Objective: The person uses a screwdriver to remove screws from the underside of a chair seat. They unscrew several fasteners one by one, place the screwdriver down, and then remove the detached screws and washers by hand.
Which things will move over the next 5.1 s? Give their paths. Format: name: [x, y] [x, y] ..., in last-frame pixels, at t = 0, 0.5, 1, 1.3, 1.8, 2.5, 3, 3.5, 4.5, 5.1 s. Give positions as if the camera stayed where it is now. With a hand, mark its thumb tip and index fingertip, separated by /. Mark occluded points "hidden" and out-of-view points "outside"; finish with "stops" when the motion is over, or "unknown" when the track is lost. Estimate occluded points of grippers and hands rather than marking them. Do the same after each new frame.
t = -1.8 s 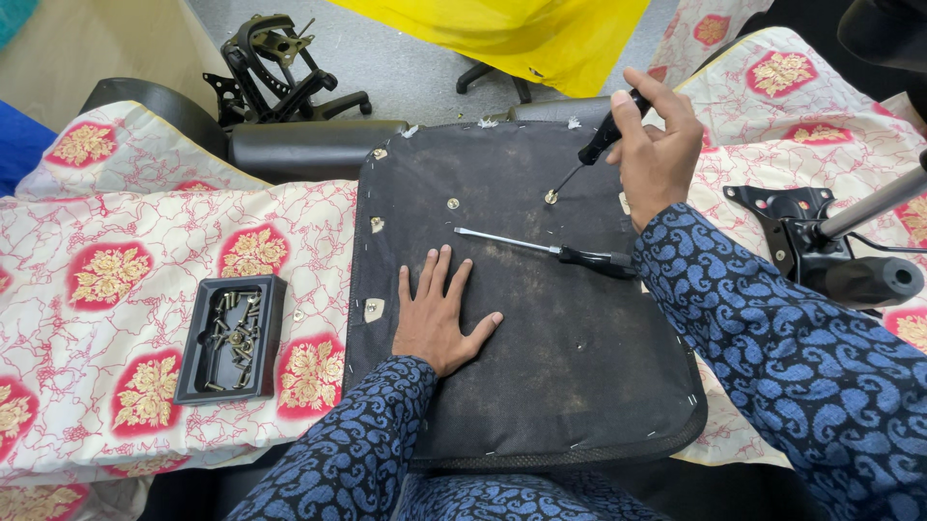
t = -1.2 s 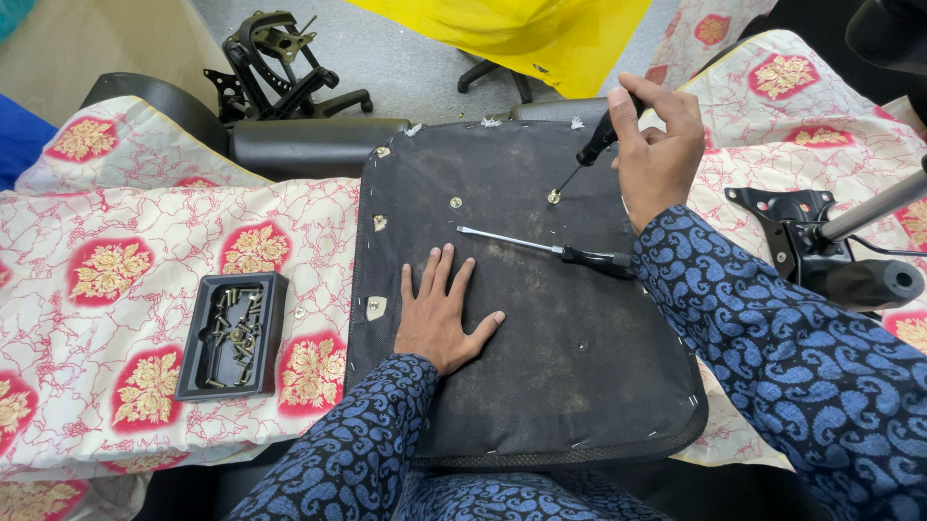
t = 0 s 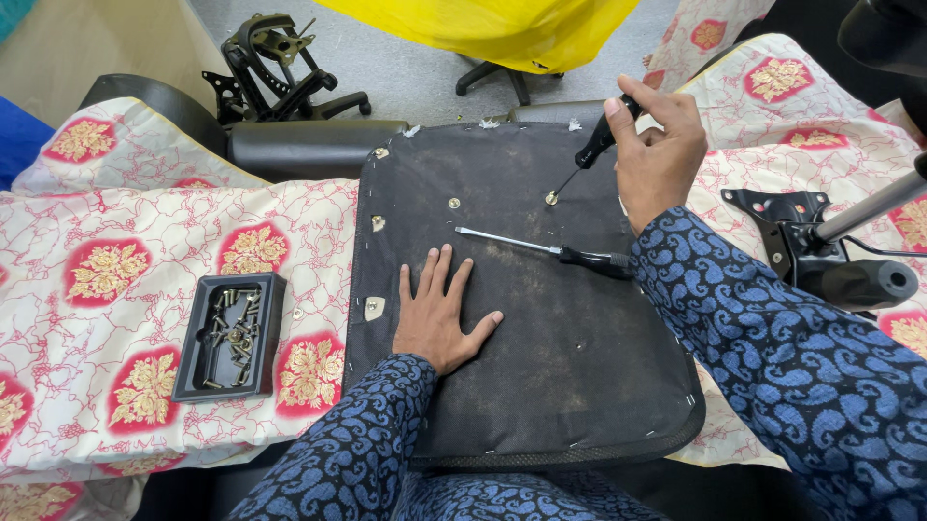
short black-handled screwdriver: [589, 153] [588, 151] [588, 153] [587, 154] [592, 162] [611, 191] [587, 212] stops
small metal screw: [552, 195] [551, 196] [552, 195] [552, 197] [554, 201] [546, 207] [546, 207] [546, 219] [546, 246] [480, 257]
left hand: [499, 317]/[465, 260] [498, 317]/[464, 260] [499, 316]/[465, 259] [499, 316]/[465, 259] [500, 316]/[466, 259] [498, 315]/[464, 259] [498, 318]/[464, 261] [500, 319]/[465, 263] [500, 256]/[479, 250] [467, 251]/[469, 253]
right hand: [611, 107]/[622, 78] [606, 103]/[618, 75] [620, 106]/[625, 79] [611, 110]/[626, 76] [609, 117]/[626, 90] [655, 207]/[669, 200] [597, 218]/[608, 203] [544, 213]/[549, 204] [553, 244]/[550, 229] [524, 271]/[518, 261]

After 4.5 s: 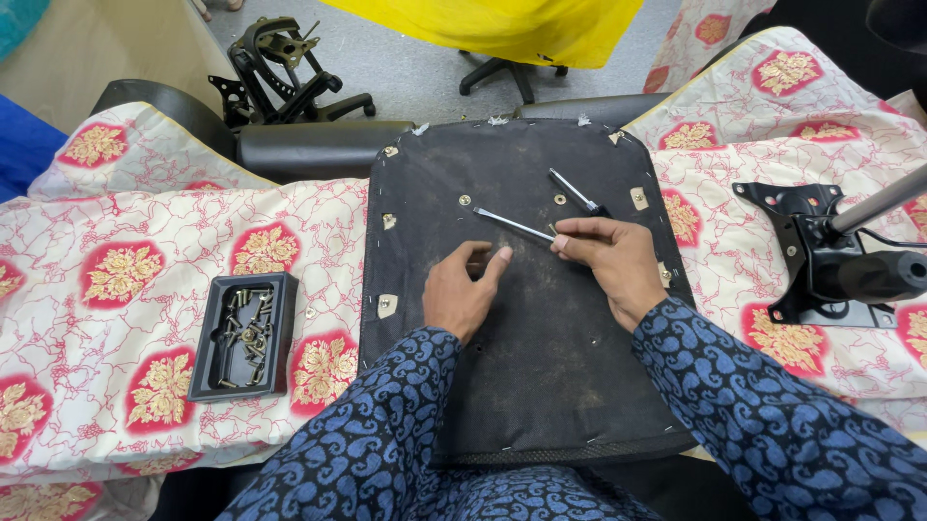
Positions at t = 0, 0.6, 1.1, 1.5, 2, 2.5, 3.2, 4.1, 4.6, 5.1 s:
short black-handled screwdriver: [592, 207] [592, 207] [592, 207] [592, 207] [592, 207] [592, 207] [592, 207] [592, 207] [586, 216] [705, 244]
small metal screw: [553, 247] [487, 259] hidden hidden hidden hidden hidden hidden hidden hidden
round metal washer: [559, 200] [559, 200] [559, 200] [559, 200] [561, 201] [521, 217] [442, 250] [316, 292] [243, 316] [243, 316]
left hand: [508, 257]/[486, 252] [474, 253]/[476, 255] [237, 311]/[246, 319] [250, 303]/[241, 312] [443, 294]/[428, 272] [450, 280]/[436, 265] [437, 244]/[438, 248] [253, 297]/[253, 299] [391, 260]/[391, 258] [418, 265]/[420, 264]
right hand: [560, 245]/[557, 230] [531, 272]/[525, 262] [558, 276]/[551, 273] [563, 255]/[558, 251] [558, 209]/[564, 195] [559, 206]/[563, 207] [459, 247]/[451, 250] [606, 219]/[612, 211] [614, 241]/[633, 228] [709, 270]/[731, 273]

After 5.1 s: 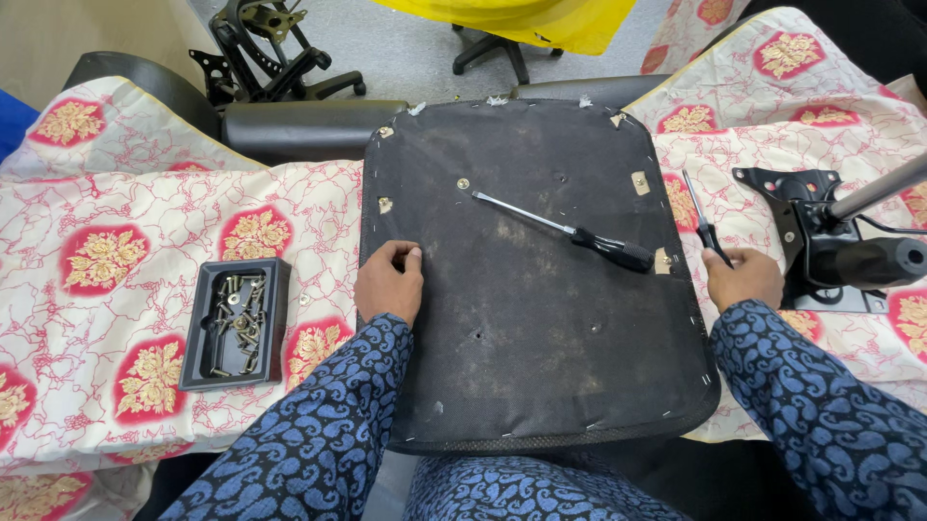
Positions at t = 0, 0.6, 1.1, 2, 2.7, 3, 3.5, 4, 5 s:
short black-handled screwdriver: [704, 229] [702, 244] [698, 267] [698, 267] [698, 267] [698, 267] [698, 267] [698, 267] hidden
long black-handled flathead screwdriver: [571, 232] [571, 232] [547, 194] [517, 174] [518, 169] [518, 169] [519, 164] [499, 148] [478, 117]
left hand: [413, 251]/[414, 250] [418, 250]/[418, 251] [451, 235]/[428, 201] [481, 258]/[460, 184] stops
right hand: [705, 255]/[726, 258] [642, 251]/[662, 230] [595, 204]/[612, 179] [538, 158]/[584, 134] [534, 158]/[576, 127] [534, 159]/[576, 127] [534, 147]/[575, 113] [500, 119]/[533, 76] [462, 50]/[485, 35]

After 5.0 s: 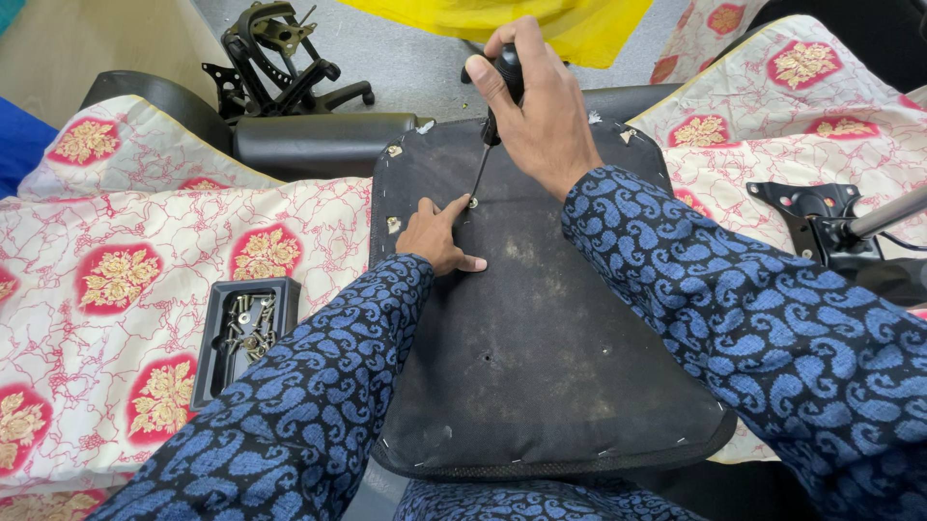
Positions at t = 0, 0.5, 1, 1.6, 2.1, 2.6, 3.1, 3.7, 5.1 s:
right hand: [473, 67]/[496, 52] [481, 78]/[489, 7] [498, 60]/[509, 1] [513, 56]/[518, 16] [507, 55]/[515, 15] [519, 55]/[517, 21] [509, 52]/[516, 10] [491, 63]/[488, 23] [495, 58]/[501, 27]

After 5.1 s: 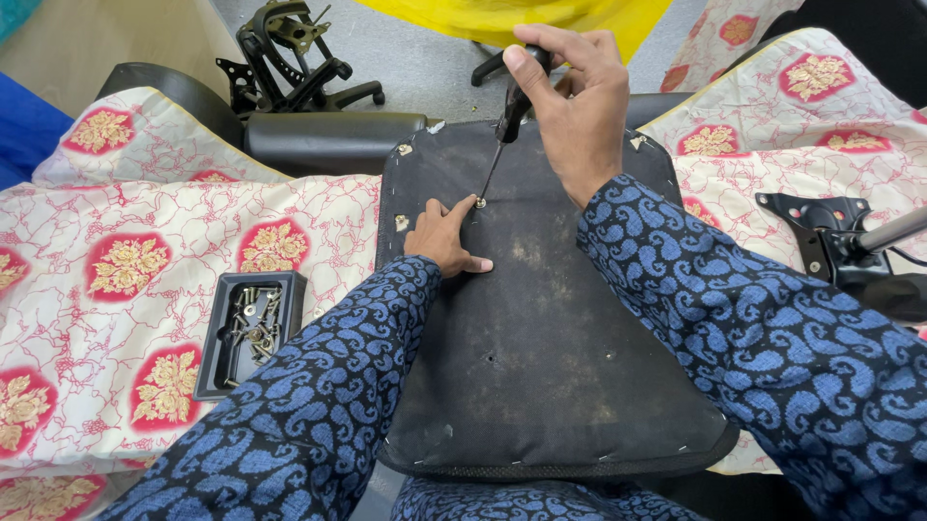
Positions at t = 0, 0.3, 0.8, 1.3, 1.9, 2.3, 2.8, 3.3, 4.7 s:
right hand: [514, 57]/[522, 25] [538, 57]/[530, 17] [513, 60]/[522, 15] [515, 54]/[519, 21] [514, 55]/[511, 23] [510, 49]/[511, 21] [521, 52]/[523, 23] stops

